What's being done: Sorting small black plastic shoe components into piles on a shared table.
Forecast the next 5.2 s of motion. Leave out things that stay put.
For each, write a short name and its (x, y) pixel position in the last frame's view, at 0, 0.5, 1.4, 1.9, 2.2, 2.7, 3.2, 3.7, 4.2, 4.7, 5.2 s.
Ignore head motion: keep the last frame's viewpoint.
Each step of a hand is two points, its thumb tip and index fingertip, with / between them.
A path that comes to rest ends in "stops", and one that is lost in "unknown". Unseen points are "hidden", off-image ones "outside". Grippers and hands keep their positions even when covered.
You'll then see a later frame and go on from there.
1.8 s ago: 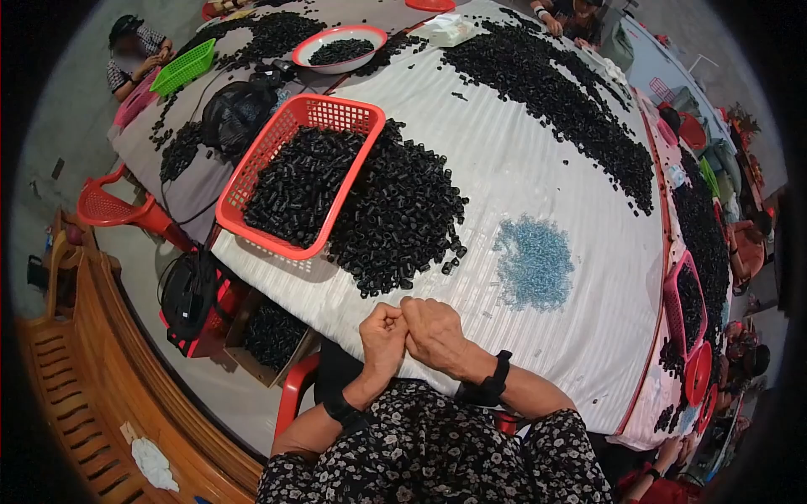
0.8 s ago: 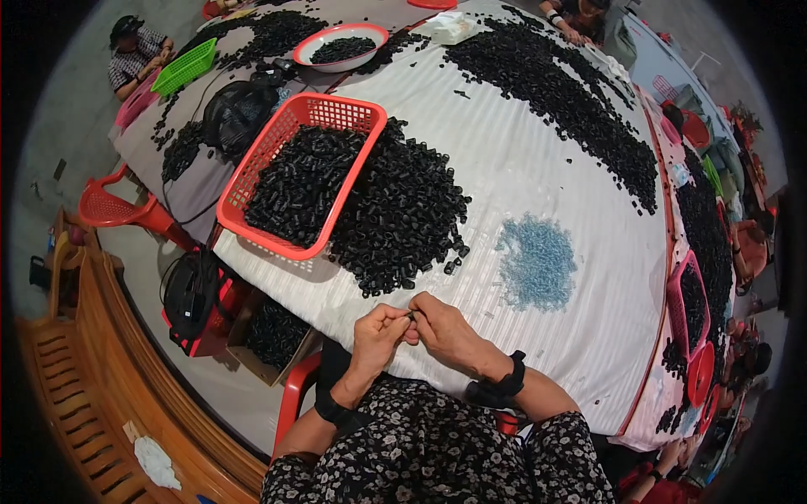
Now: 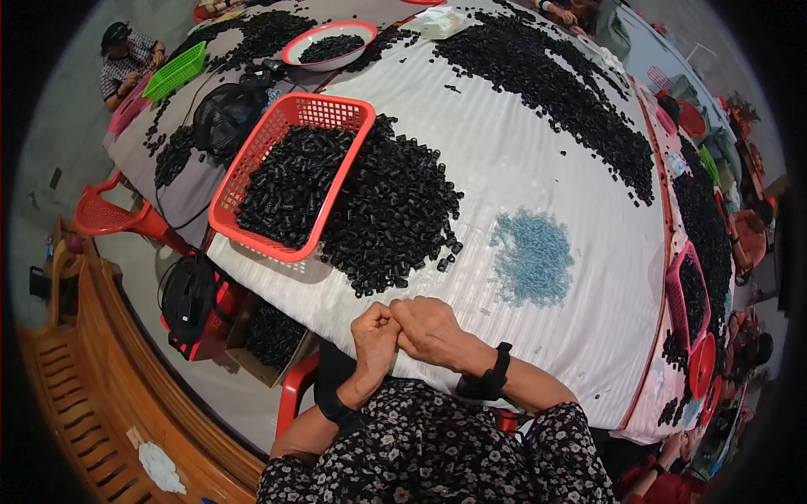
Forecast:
small black plastic piece: hidden hidden hidden hidden hidden hidden hidden (412, 270) (399, 292) (410, 303) (406, 303)
left hand: (401, 315)/(398, 323) (401, 314)/(406, 301) (275, 224)/(266, 210) (261, 217)/(252, 208) (260, 227)/(260, 224) (362, 297)/(353, 271) (367, 260)/(361, 248) (405, 275)/(410, 260) (404, 300)/(398, 285) (412, 310)/(409, 296) (405, 306)/(403, 293)
right hand: (401, 329)/(402, 315) (430, 312)/(429, 297) (437, 270)/(452, 264) (449, 260)/(451, 258) (453, 262)/(451, 255) (451, 260)/(455, 256) (448, 261)/(453, 257) (447, 260)/(451, 256) (437, 283)/(436, 276) (428, 299)/(427, 296) (427, 313)/(417, 303)

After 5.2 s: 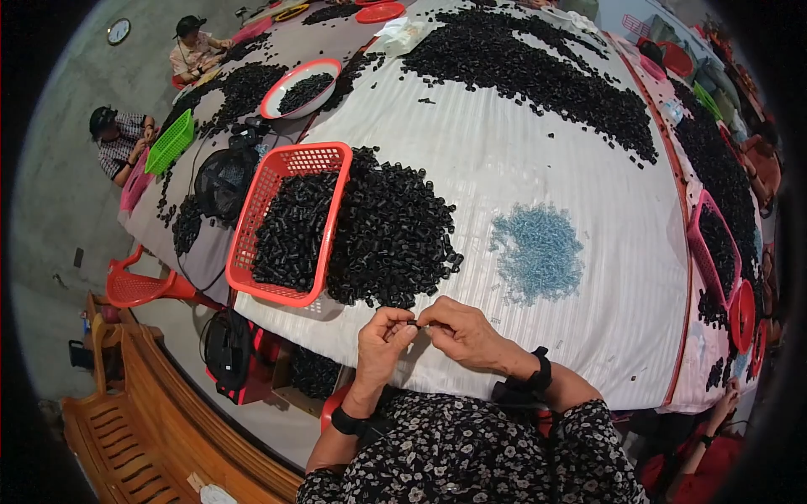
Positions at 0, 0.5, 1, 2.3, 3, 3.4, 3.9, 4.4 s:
small black plastic piece: (414, 324) (409, 318) (422, 330) (424, 339) (423, 339) (423, 337) (430, 334) (423, 333)
small black plastic piece: hidden hidden hidden hidden hidden (444, 271) (435, 305) (434, 301)
left hand: (415, 326)/(412, 314) (410, 322)/(410, 310) (417, 334)/(420, 327) (419, 339)/(424, 336) (417, 339)/(422, 337) (416, 337)/(422, 335) (423, 337)/(427, 334) (419, 334)/(422, 329)
right hand: (433, 330)/(422, 324) (436, 316)/(432, 312) (431, 327)/(427, 321) (465, 279)/(463, 274) (468, 279)/(465, 273) (453, 291)/(446, 283) (446, 307)/(442, 300) (430, 331)/(422, 323)

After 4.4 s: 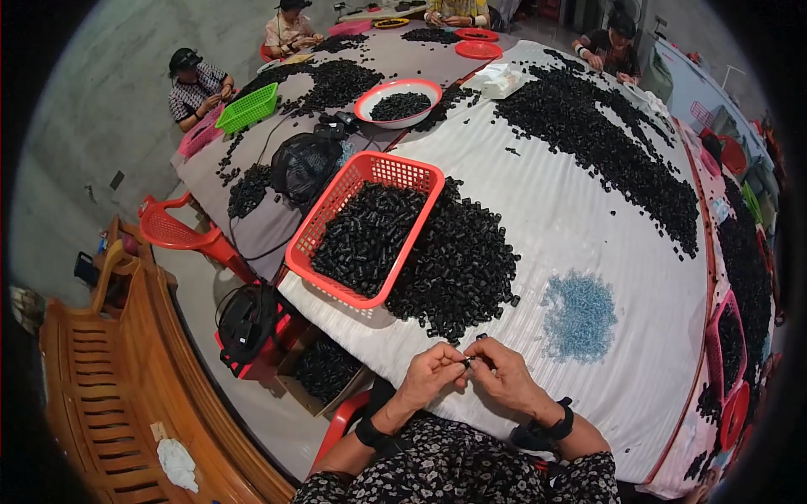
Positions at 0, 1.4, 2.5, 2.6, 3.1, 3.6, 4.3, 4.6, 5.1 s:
right hand: (474, 363)/(469, 354) (464, 367)/(465, 360) (460, 379)/(468, 366) (459, 379)/(469, 365) (458, 373)/(467, 361) (455, 374)/(465, 363) (474, 359)/(469, 357) stops

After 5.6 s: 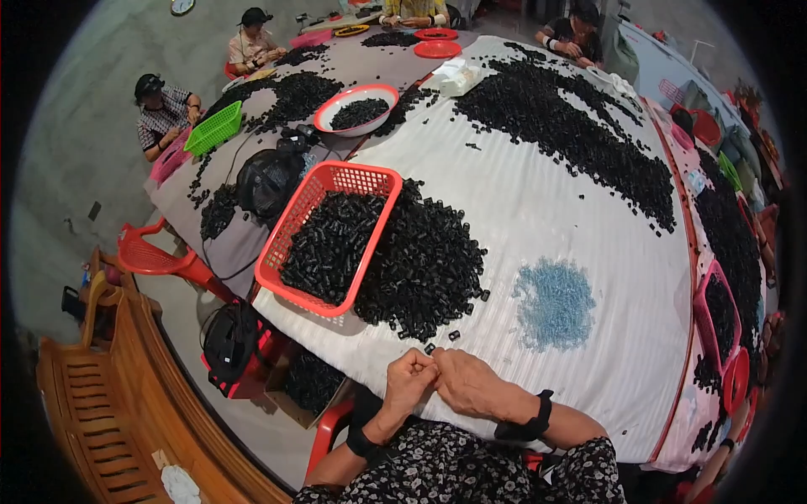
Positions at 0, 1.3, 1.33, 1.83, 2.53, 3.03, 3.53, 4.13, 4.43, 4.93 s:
small black plastic piece: hidden hidden hidden hidden hidden hidden hidden hidden (415, 340) (431, 346)
left hand: (437, 364)/(433, 366) (429, 359)/(426, 364) (429, 359)/(426, 364) (402, 342)/(404, 334) (324, 280)/(316, 272) (351, 288)/(347, 278) (393, 288)/(398, 276) (410, 329)/(408, 330) (419, 347)/(409, 337) (436, 353)/(442, 342)
right hand: (438, 381)/(439, 362) (430, 371)/(427, 351) (430, 372)/(427, 352) (514, 317)/(518, 308) (514, 300)/(517, 295) (514, 301)/(518, 299) (497, 320)/(499, 314) (493, 325)/(497, 324) (481, 327)/(475, 316) (467, 336)/(475, 330)

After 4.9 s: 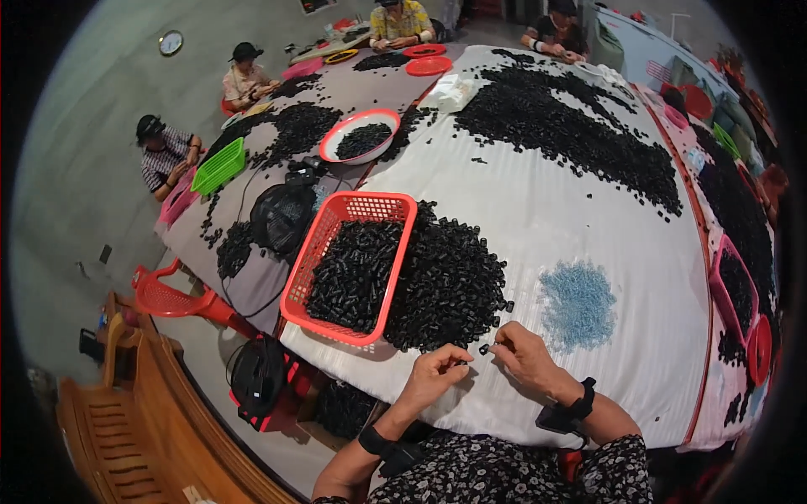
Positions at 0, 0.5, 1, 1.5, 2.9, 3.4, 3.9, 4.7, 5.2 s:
small black plastic piece: (462, 363) hidden hidden hidden (455, 352) (451, 346) (456, 345) (469, 366) (476, 373)
left hand: (467, 368)/(471, 357) (503, 356)/(509, 359) (507, 359)/(503, 359) (504, 355)/(501, 360) (458, 358)/(456, 343) (451, 349)/(451, 337) (442, 345)/(442, 339) (468, 370)/(465, 364) (474, 377)/(470, 370)
right hand: (496, 348)/(502, 341) (513, 358)/(514, 353) (515, 348)/(515, 353) (522, 350)/(522, 346) (500, 352)/(499, 346) (490, 353)/(489, 349) (472, 347)/(472, 346) (478, 365)/(476, 363) (484, 370)/(484, 369)

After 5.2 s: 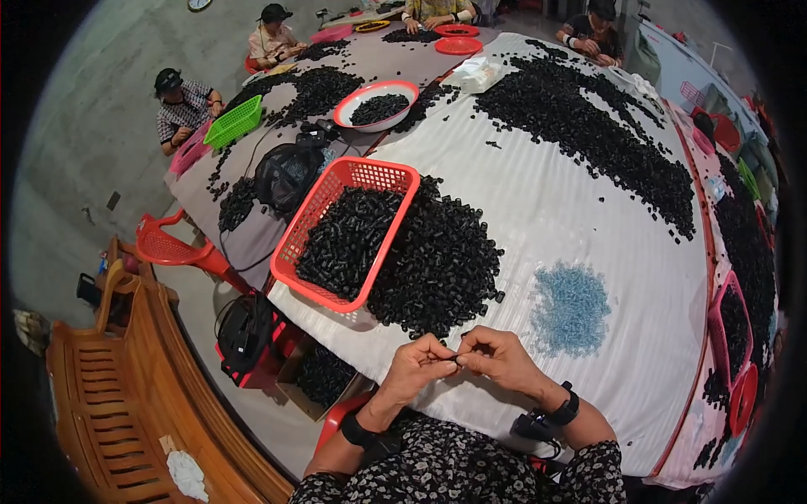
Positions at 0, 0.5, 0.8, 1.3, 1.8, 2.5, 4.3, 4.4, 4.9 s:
left hand: (452, 363)/(449, 356) (458, 363)/(461, 357) (462, 369)/(464, 360) (444, 363)/(446, 357) (434, 356)/(436, 353) (442, 362)/(444, 352) (451, 364)/(448, 363) stops
right hand: (462, 358)/(462, 357) (467, 360)/(469, 357) (467, 360)/(473, 360) (504, 320)/(508, 322) (472, 320)/(475, 316) (476, 328)/(473, 328) (459, 371)/(460, 363) stops

